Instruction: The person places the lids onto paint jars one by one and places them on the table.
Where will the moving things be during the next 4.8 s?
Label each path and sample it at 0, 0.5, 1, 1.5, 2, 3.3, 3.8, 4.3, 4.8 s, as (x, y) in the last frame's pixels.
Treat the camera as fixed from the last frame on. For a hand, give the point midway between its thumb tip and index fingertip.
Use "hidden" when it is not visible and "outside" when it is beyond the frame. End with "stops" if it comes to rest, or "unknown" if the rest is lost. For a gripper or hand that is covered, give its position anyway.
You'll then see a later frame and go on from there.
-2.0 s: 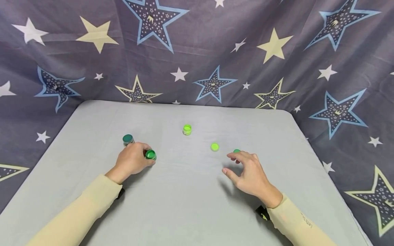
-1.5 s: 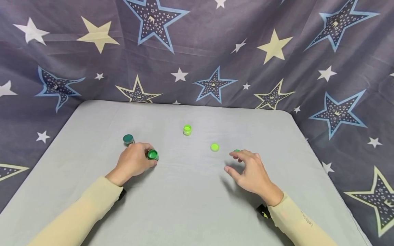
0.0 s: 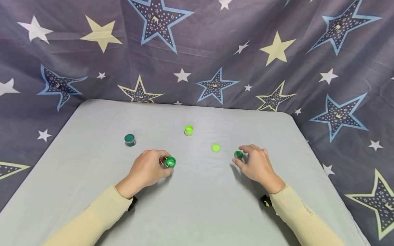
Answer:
green paint jar: (169, 162) (173, 164) (176, 167) (179, 167) (181, 168) (183, 169) (185, 171) (186, 173) (188, 174)
green jar lid: (239, 154) (239, 154) (239, 154) (239, 155) (237, 154) (226, 157) (223, 159) (219, 162) (216, 165)
left hand: (168, 166) (170, 168) (174, 171) (177, 171) (178, 172) (180, 174) (182, 175) (183, 176) (184, 177)
right hand: (230, 153) (231, 152) (231, 153) (232, 155) (231, 153) (218, 157) (215, 160) (211, 162) (208, 165)

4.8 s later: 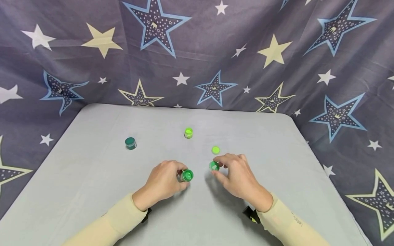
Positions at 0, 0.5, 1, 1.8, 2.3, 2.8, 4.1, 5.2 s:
green paint jar: (187, 176) (188, 177) (190, 180) (192, 182) stops
green jar lid: (214, 166) (210, 170) (207, 172) (203, 177) (199, 180) (197, 182) stops
left hand: (184, 179) (185, 181) (187, 183) (189, 185) stops
right hand: (207, 167) (203, 171) (201, 173) (196, 178) (193, 182) (191, 184) (190, 185) (192, 180)

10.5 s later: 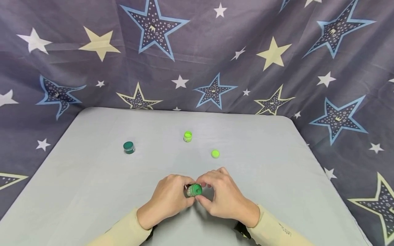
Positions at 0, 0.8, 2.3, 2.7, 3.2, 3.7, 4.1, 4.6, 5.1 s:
green paint jar: (191, 191) (191, 191) (191, 191) (191, 191) (190, 190) (190, 190) (190, 190) (191, 187) (188, 182)
green jar lid: (196, 189) (197, 189) (196, 189) (197, 189) (197, 188) (197, 188) (197, 187) (195, 183) (190, 180)
left hand: (192, 193) (191, 193) (191, 193) (192, 193) (191, 192) (191, 192) (191, 192) (190, 189) (185, 185)
right hand: (191, 192) (191, 192) (190, 191) (190, 192) (191, 191) (192, 190) (191, 189) (193, 183) (196, 182)

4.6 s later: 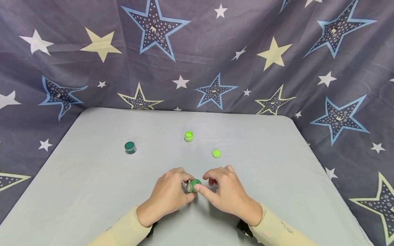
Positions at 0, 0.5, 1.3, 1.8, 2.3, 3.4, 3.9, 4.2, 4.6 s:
green paint jar: (191, 187) (189, 182) (168, 168) (156, 161) (147, 157) (143, 162) stops
green jar lid: (196, 183) (191, 180) (170, 166) (158, 159) (148, 156) (143, 160) stops
left hand: (191, 189) (186, 185) (168, 170) (156, 162) (146, 160) (140, 164) (147, 160) (153, 156) (165, 151)
right hand: (194, 183) (197, 182) (200, 180) (202, 179) (206, 176) (212, 175) stops

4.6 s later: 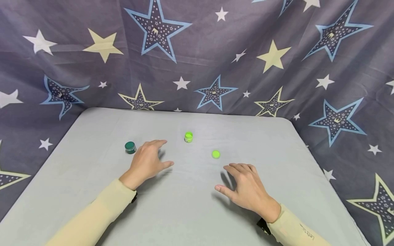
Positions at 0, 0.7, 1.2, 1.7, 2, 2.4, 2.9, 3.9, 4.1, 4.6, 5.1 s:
lime paint jar: (188, 137) (188, 137) (188, 137) (188, 137) (188, 137) (188, 137) (188, 136) (191, 137) (190, 138) (189, 143) (190, 148)
left hand: (165, 152) (175, 145) (180, 141) (182, 139) (182, 137) (183, 136) (184, 136) (186, 139) (186, 139) (187, 143) (188, 149)

